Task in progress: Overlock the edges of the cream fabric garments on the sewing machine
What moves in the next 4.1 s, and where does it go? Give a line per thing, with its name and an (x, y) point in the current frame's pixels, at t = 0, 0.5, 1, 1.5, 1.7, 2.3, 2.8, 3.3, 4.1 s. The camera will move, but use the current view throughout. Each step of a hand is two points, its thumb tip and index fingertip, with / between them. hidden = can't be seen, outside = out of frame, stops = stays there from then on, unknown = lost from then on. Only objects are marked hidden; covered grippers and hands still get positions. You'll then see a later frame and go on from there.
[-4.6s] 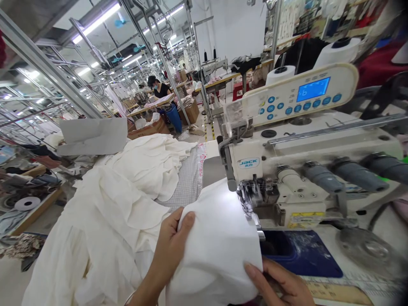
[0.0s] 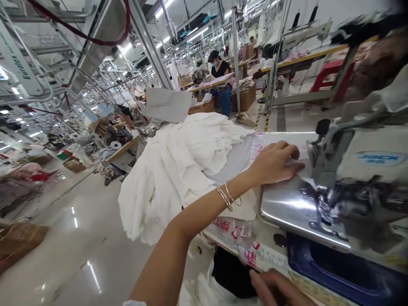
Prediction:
cream fabric garment: (241, 204) (238, 198) (236, 192) (241, 172) stops
cream fabric garment: hidden hidden hidden (178, 216) (191, 253) (266, 297) outside (263, 284) (265, 243)
left hand: (303, 166)/(297, 159) (301, 158)/(294, 155) (268, 137)/(263, 133) (195, 178)/(198, 179) (186, 209)/(187, 214) outside (325, 266)/(277, 261) (318, 227)/(262, 220) (269, 187)/(244, 187)

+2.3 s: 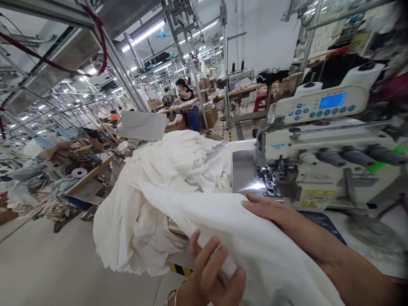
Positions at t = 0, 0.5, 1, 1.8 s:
cream fabric garment: (245, 238) (248, 254) (246, 243) (243, 216)
left hand: (230, 267)/(240, 277) (271, 209)/(249, 217) (264, 188)/(236, 195) (238, 177)/(222, 181)
right hand: (240, 204)/(234, 200) (295, 207)/(262, 215) (281, 238)/(264, 211) (272, 212)/(267, 221)

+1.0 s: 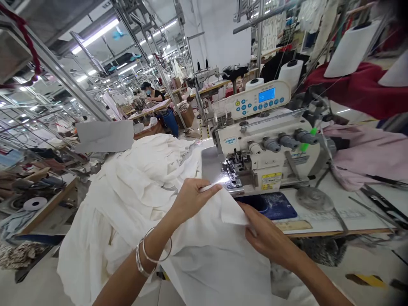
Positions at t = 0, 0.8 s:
cream fabric garment: (214, 242) (211, 216)
left hand: (221, 187)/(197, 198) (204, 178)/(190, 185)
right hand: (247, 227)/(231, 205) (234, 206)/(233, 214)

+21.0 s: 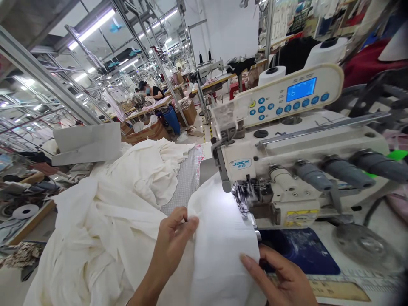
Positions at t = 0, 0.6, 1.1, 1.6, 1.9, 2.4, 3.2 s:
left hand: (196, 213)/(196, 225) (203, 266)/(200, 285) (201, 250)/(189, 269) (200, 238)/(183, 259) (201, 260)/(191, 244) (196, 261)/(196, 280) (196, 227)/(193, 242)
right hand: (243, 256)/(245, 269) (246, 258)/(243, 258) (245, 257)/(241, 258) (244, 255)/(246, 267) (247, 257)/(248, 268) (248, 252)/(248, 261) (247, 254)/(249, 264)

